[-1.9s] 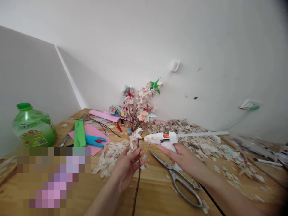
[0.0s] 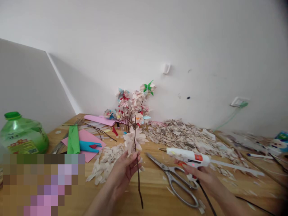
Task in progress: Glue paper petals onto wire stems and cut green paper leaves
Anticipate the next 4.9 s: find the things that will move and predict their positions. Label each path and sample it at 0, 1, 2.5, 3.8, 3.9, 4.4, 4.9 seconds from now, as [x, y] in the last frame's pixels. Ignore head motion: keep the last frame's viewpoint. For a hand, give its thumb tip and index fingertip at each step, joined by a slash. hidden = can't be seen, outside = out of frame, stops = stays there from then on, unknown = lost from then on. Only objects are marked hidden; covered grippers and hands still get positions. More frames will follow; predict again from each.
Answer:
white paper flower on wire stem: [135, 148] [129, 139] [141, 151] [135, 156] stops
left hand: [137, 154]/[135, 151] [131, 145]/[128, 142] [127, 153]/[137, 152] [130, 149]/[137, 148] stops
right hand: [182, 163]/[179, 163] [231, 152]/[256, 151] [142, 153]/[143, 159] [140, 158]/[142, 166] stops

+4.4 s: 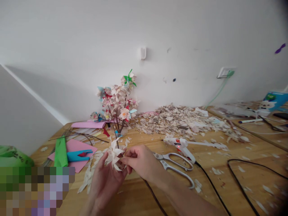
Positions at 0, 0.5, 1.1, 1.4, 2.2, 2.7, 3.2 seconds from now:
white paper flower on wire stem: [117, 158] [117, 158] [117, 158] [117, 158] [118, 154] [123, 146] [128, 142]
left hand: [113, 151]/[119, 150] [113, 152]/[119, 150] [112, 152]/[117, 151] [113, 152]/[119, 150] [110, 151]/[117, 147] [113, 152]/[120, 151] [137, 168]/[132, 161]
right hand: [123, 160]/[125, 167] [123, 160]/[125, 167] [123, 160]/[126, 167] [123, 159]/[126, 166] [122, 157]/[124, 163] [122, 149]/[124, 151] [127, 144]/[126, 143]

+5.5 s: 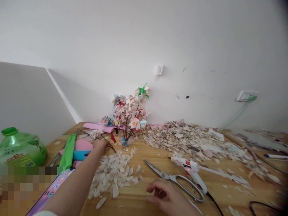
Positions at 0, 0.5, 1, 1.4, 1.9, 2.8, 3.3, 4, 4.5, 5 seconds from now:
green crepe paper sheet: [68, 152] [68, 152] [68, 152] [68, 152] [68, 152] [66, 144] [45, 139] [141, 212] [145, 212] [140, 213]
right hand: [150, 199]/[147, 193] [151, 199]/[148, 194] [151, 198]/[147, 193] [165, 187]/[169, 198] [159, 186]/[165, 207] [150, 189]/[153, 198] [131, 190]/[135, 201] [139, 211]/[138, 192] [157, 194]/[153, 186] [152, 190]/[153, 183]

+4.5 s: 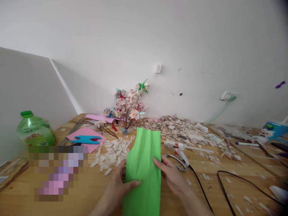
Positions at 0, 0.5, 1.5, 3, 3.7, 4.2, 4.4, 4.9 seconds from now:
green crepe paper sheet: [144, 172] [139, 175] [135, 161] [142, 155] [142, 164] stops
left hand: [141, 182]/[136, 162] [132, 174]/[128, 160] [129, 158]/[132, 155] [133, 154]/[136, 155] [132, 154]/[136, 152] [132, 154]/[135, 155] [133, 154]/[136, 151] [141, 159]/[146, 160]
right hand: [153, 159]/[150, 156] [149, 159]/[149, 156] [149, 148]/[148, 150] [153, 149]/[154, 146] [151, 157]/[150, 147] [155, 157]/[151, 148] [152, 156]/[149, 146] [149, 158]/[147, 148]

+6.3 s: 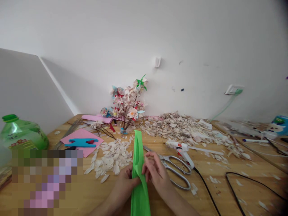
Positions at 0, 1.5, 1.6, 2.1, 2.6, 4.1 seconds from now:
left hand: [148, 178]/[145, 175] [149, 177]/[150, 175] [150, 178]/[149, 177] [145, 172]/[150, 177] [139, 165]/[145, 168] [136, 165]/[136, 163]
right hand: [146, 159]/[145, 158] [147, 156]/[150, 164] [147, 155]/[150, 164] [146, 156]/[150, 165] [150, 152]/[150, 160] [155, 158]/[154, 160]

